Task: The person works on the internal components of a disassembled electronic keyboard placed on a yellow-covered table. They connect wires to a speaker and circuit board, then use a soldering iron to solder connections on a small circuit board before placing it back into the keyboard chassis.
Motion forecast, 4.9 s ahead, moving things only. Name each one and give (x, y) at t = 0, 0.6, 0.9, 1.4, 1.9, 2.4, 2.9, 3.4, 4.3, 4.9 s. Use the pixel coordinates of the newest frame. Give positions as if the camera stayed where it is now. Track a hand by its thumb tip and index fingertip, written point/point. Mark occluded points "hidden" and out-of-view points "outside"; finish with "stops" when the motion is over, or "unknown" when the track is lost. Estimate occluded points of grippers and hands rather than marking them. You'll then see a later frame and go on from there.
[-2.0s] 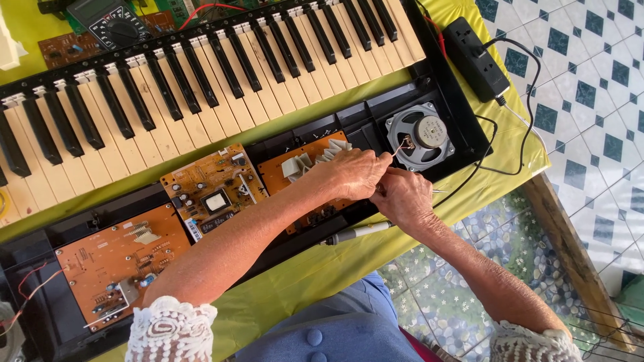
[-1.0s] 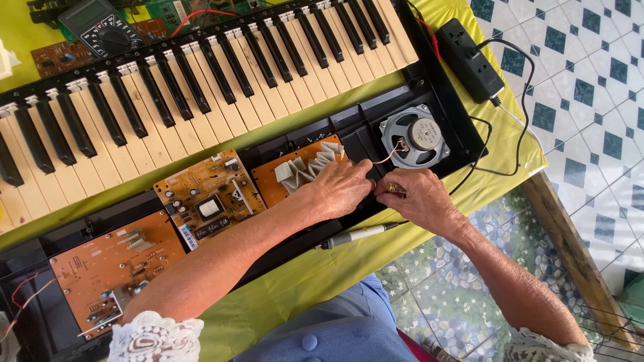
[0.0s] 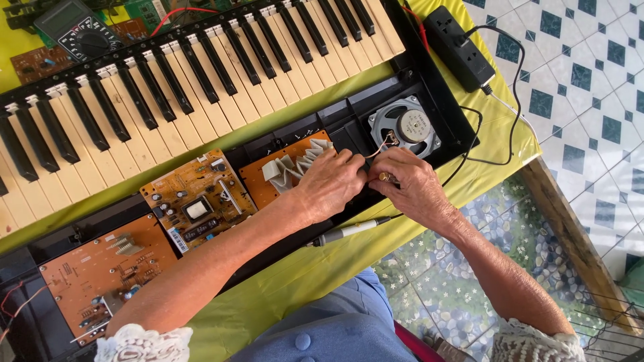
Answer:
small tester screwdriver with brass cap: (387, 178) (367, 158) (372, 153) (380, 154) (382, 178) (368, 181) (377, 174) (375, 176) (371, 171) (370, 171)
thin pink-white speaker wire: (374, 153) (360, 154) (353, 155) (361, 156) (368, 157) (371, 157) stops
left hand: (347, 184)/(352, 178) (341, 167)/(342, 158) (340, 164)/(337, 158) (342, 170)/(342, 162) (340, 175)/(341, 165) (342, 186)/(340, 171) (348, 169)/(343, 165) (351, 167)/(342, 166) (350, 164)/(349, 164) (344, 168)/(352, 157)
right hand: (366, 181)/(370, 178) (355, 165)/(362, 163) (357, 160)/(363, 159) (360, 162)/(370, 160) (360, 186)/(367, 182) (348, 198)/(355, 193) (355, 191)/(359, 185) (351, 193)/(357, 187) (353, 195)/(362, 187) (353, 196)/(367, 194)

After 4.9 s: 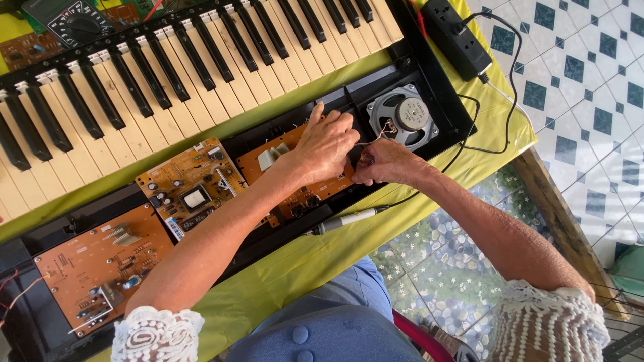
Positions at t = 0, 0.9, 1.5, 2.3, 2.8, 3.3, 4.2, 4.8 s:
small tester screwdriver with brass cap: (366, 159) (368, 156) (369, 155) (374, 148) (388, 143) (389, 141) (466, 215) (463, 204)
thin pink-white speaker wire: (369, 143) (361, 145) (365, 145) (358, 145) (356, 142) (362, 142) (372, 141) (371, 143)
left hand: (340, 156)/(348, 145) (350, 184)/(346, 181) (343, 180)/(356, 175) (348, 165)/(347, 166) (349, 180)/(350, 182) (354, 176)/(354, 180) (346, 172)/(346, 183) (347, 169)/(346, 185)
right hand: (349, 184)/(363, 182) (354, 176)/(362, 181) (360, 173)/(369, 180) (366, 155)/(369, 156) (375, 147)/(373, 146) (377, 146)/(378, 145) (428, 191)/(427, 187) (430, 181)/(425, 179)

